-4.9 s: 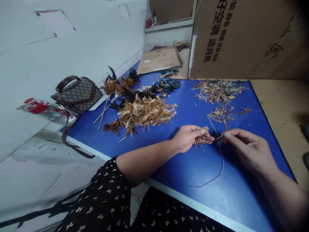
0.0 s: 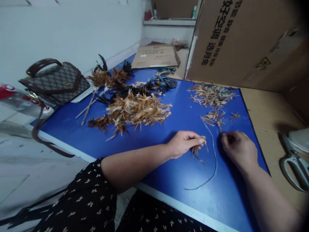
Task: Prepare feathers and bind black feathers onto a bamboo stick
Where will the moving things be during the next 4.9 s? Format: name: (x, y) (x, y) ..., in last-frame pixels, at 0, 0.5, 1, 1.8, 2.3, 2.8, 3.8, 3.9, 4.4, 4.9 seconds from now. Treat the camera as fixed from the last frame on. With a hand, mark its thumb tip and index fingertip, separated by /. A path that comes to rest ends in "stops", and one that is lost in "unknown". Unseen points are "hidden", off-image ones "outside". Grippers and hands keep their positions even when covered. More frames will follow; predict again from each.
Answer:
small bunch of brown feathers: (198, 146) (197, 145) (197, 134) (196, 134) (195, 132) (194, 131) (199, 138) (200, 141) stops
single thin feather: hidden (213, 124) (209, 134) (203, 151) hidden hidden (203, 136) hidden hidden hidden
single brown feather: hidden hidden hidden hidden hidden hidden hidden hidden (218, 129) (212, 130)
left hand: (207, 141)/(204, 143) (208, 141)/(204, 143) (202, 135)/(202, 137) (202, 130)/(199, 134) (200, 128)/(198, 133) (199, 128)/(199, 131) (205, 138)/(204, 139) (207, 142)/(205, 143) (206, 139)/(203, 142) (206, 137)/(205, 137)
right hand: (223, 135)/(223, 137) (214, 125)/(212, 125) (213, 136)/(213, 137) (211, 162)/(203, 156) unknown

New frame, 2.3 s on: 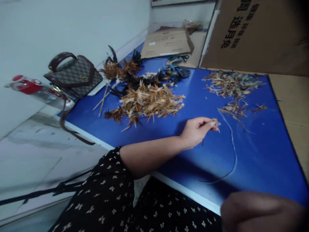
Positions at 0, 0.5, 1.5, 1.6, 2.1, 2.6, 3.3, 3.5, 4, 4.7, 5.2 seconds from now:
small bunch of brown feathers: (212, 124) (211, 124) (216, 131) (218, 134) (217, 133) (216, 134) (217, 132) (215, 131) (216, 140) (213, 139) (214, 138)
single brown feather: hidden hidden hidden hidden (238, 122) (232, 123) (227, 130) (227, 130) hidden hidden hidden
left hand: (218, 120)/(215, 126) (217, 120)/(216, 124) (224, 132)/(221, 132) (226, 135)/(222, 137) (226, 132)/(220, 135) (227, 130)/(224, 131) (223, 132)/(222, 133) (222, 130)/(221, 131) (228, 134)/(221, 136) (227, 134)/(218, 136) (228, 135)/(218, 135)

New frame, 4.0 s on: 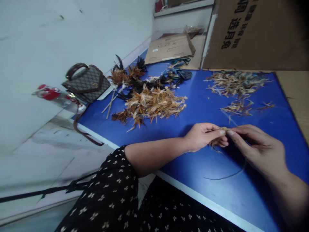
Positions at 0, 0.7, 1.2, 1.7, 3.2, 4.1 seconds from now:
small bunch of brown feathers: (218, 139) (214, 138) (215, 137) (214, 138) (212, 138) (211, 138)
right hand: (226, 132)/(225, 132) (225, 135)/(221, 129) (228, 136)/(223, 126) (227, 135)/(221, 127) (224, 137)/(216, 126) (222, 137)/(214, 125)

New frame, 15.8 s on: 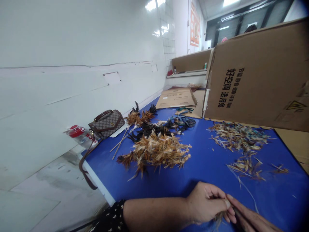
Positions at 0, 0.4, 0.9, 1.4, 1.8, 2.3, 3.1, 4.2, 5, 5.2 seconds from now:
small bunch of brown feathers: (221, 215) (221, 216) (226, 210) (227, 213) (231, 216) (217, 184) (228, 196) (234, 208) (239, 211) (241, 213)
thin pale string: (253, 197) (253, 197) (253, 197) (253, 197) (253, 197) (253, 197) (245, 199) (263, 231) (237, 203) (237, 203)
left hand: (238, 206)/(230, 210) (238, 204)/(230, 210) (238, 202)/(233, 211) (241, 210)/(236, 215) (245, 221)/(241, 220) (223, 183)/(220, 184) (234, 198)/(231, 198) (239, 213)/(232, 211) (241, 211)/(235, 195) (241, 214)/(236, 194)

